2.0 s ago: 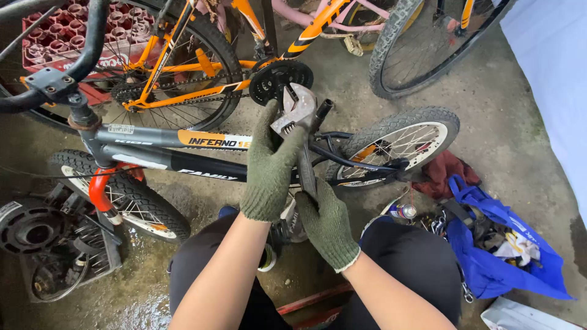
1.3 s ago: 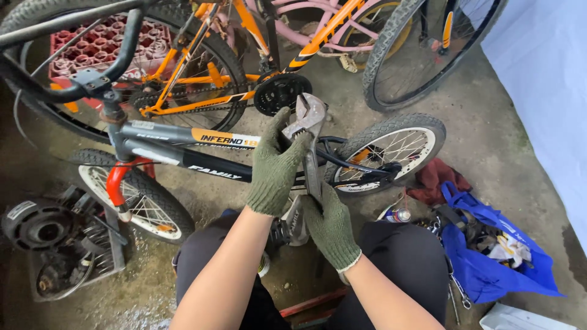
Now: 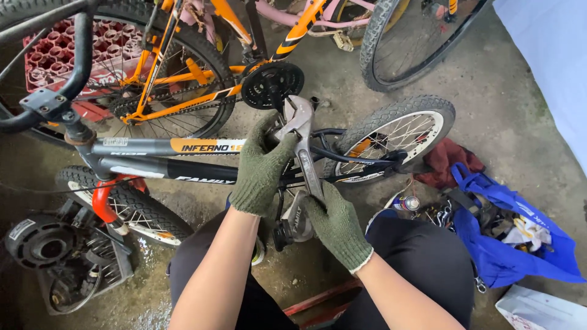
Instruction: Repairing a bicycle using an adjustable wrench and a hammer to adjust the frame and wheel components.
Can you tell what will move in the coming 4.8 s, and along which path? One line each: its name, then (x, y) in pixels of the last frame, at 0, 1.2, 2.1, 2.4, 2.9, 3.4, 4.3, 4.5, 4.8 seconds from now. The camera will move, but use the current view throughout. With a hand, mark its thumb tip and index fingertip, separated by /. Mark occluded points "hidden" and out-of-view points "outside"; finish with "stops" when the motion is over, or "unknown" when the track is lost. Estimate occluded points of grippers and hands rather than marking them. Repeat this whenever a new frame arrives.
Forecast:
left hand: (295, 136)/(274, 114) (290, 131)/(275, 120) (291, 131)/(275, 123) (296, 138)/(270, 119) (301, 142)/(274, 121) (301, 135)/(279, 122) (298, 136)/(276, 123) (297, 132)/(282, 127) (301, 135)/(285, 125)
right hand: (297, 198)/(308, 187) (294, 202)/(300, 197) (298, 202)/(304, 193) (296, 205)/(302, 197) (298, 205)/(306, 192) (299, 198)/(305, 189) (299, 195)/(305, 192) (299, 199)/(307, 189) (298, 197)/(310, 191)

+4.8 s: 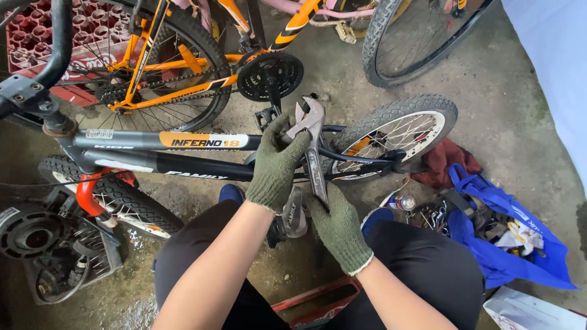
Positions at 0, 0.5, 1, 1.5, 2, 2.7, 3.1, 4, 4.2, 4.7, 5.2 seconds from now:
left hand: (308, 128)/(289, 116) (312, 140)/(291, 124) (313, 144)/(296, 123) (311, 140)/(292, 116) (314, 136)/(296, 117) (299, 127)/(296, 125) (309, 127)/(295, 121) (314, 131)/(299, 119) (311, 131)/(295, 119) (308, 127)/(295, 118) (303, 132)/(301, 122)
right hand: (302, 193)/(315, 186) (303, 199)/(310, 192) (303, 206)/(299, 194) (299, 201)/(293, 203) (298, 201)/(297, 198) (302, 205)/(300, 196) (298, 198)/(293, 199) (309, 200)/(306, 194) (312, 200)/(309, 193) (311, 201)/(307, 200) (308, 204)/(305, 188)

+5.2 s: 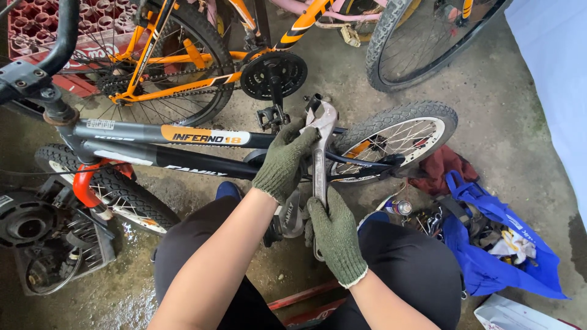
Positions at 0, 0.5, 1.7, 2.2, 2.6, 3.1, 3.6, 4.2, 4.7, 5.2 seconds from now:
large steel adjustable wrench: (319, 169) (319, 168) (339, 171) (336, 168) (331, 163) (328, 168) (327, 166) (323, 172) stops
left hand: (309, 133)/(307, 123) (314, 135)/(308, 120) (321, 137)/(320, 134) (310, 129)/(320, 132) (328, 124)/(325, 129) (334, 126)/(323, 133) (330, 121)/(324, 131) (319, 126)/(315, 137) (318, 126)/(316, 142) (317, 129)/(310, 144)
right hand: (311, 204)/(309, 189) (312, 206)/(308, 193) (340, 203)/(340, 172) (337, 195)/(338, 165) (329, 192)/(334, 164) (326, 193)/(333, 164) (324, 192)/(331, 163) (322, 192)/(329, 164) stops

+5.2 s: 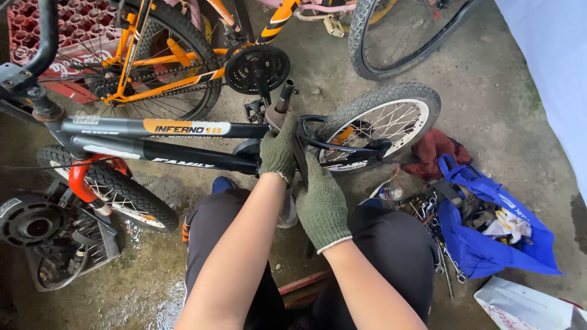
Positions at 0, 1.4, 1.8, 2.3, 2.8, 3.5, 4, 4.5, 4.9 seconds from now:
large steel adjustable wrench: (301, 162) (299, 167) (306, 176) (311, 168) (309, 169) (304, 170) stops
left hand: (295, 117)/(292, 133) (298, 122)/(286, 127) (308, 142)/(297, 134) (315, 134)/(296, 121) (311, 131)/(295, 123) (303, 134)/(293, 138) (297, 131)/(302, 145) (305, 132)/(302, 141) (319, 148)/(311, 145)
right hand: (297, 180)/(308, 153) (307, 190)/(319, 160) (295, 203)/(307, 180) (300, 196)/(314, 178) (301, 189)/(307, 176) (298, 192)/(299, 186) (291, 189)/(295, 186) (290, 185)/(295, 182) (295, 182)/(303, 177)

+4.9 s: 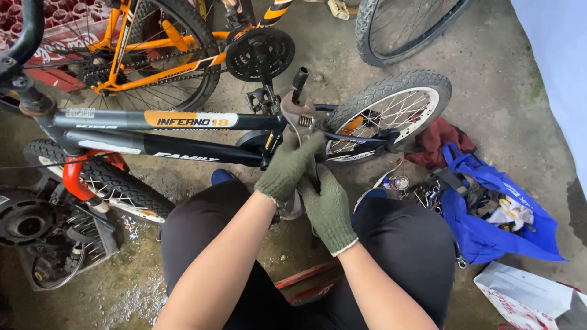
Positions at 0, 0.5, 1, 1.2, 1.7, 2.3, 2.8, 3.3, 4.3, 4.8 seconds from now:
left hand: (327, 135)/(316, 131) (323, 142)/(322, 144) (315, 133)/(315, 142) (313, 131)/(312, 144) (300, 133)/(306, 149) (303, 139)/(316, 151) (307, 141)/(322, 150) (307, 143)/(322, 151) (311, 145)/(316, 152) (310, 145)/(315, 151)
right hand: (302, 172)/(309, 165) (346, 125)/(354, 118) (305, 111)/(301, 132) (309, 116)/(308, 131) (306, 109)/(299, 134) (302, 120)/(298, 134) (306, 124)/(306, 133) (313, 122)/(304, 128) (304, 125)/(307, 135) (301, 118)/(299, 140)

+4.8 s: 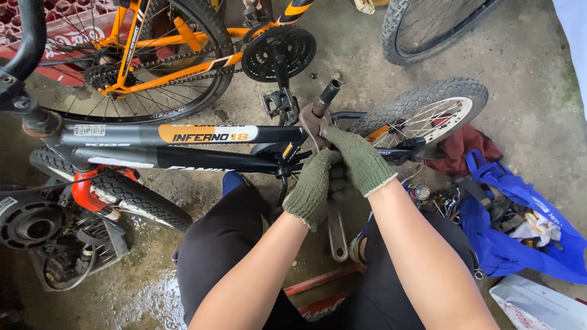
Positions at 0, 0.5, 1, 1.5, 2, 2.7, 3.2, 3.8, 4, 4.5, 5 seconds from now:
large steel adjustable wrench: (327, 176) (325, 175) (328, 175) (352, 163) (328, 160) (323, 157) (321, 152) (336, 153) (342, 151) (332, 156) (322, 158)
left hand: (334, 153)/(339, 160) (320, 151)/(321, 163) (333, 138)/(331, 136) (345, 136)/(340, 132) (327, 115)/(318, 130) (321, 104)/(310, 127) (328, 106)/(316, 123) (331, 107)/(322, 128) (331, 105)/(324, 126) (322, 108)/(317, 122) (324, 113)/(320, 128)
right hand: (326, 125)/(323, 148) (348, 119)/(331, 140) (340, 190)/(321, 163) (351, 190)/(354, 155) (320, 190)/(331, 161) (313, 176)/(329, 158) (316, 174)/(328, 157) (346, 187)/(348, 158) (350, 179)/(349, 155) (334, 185)/(340, 160) (316, 192)/(323, 175)

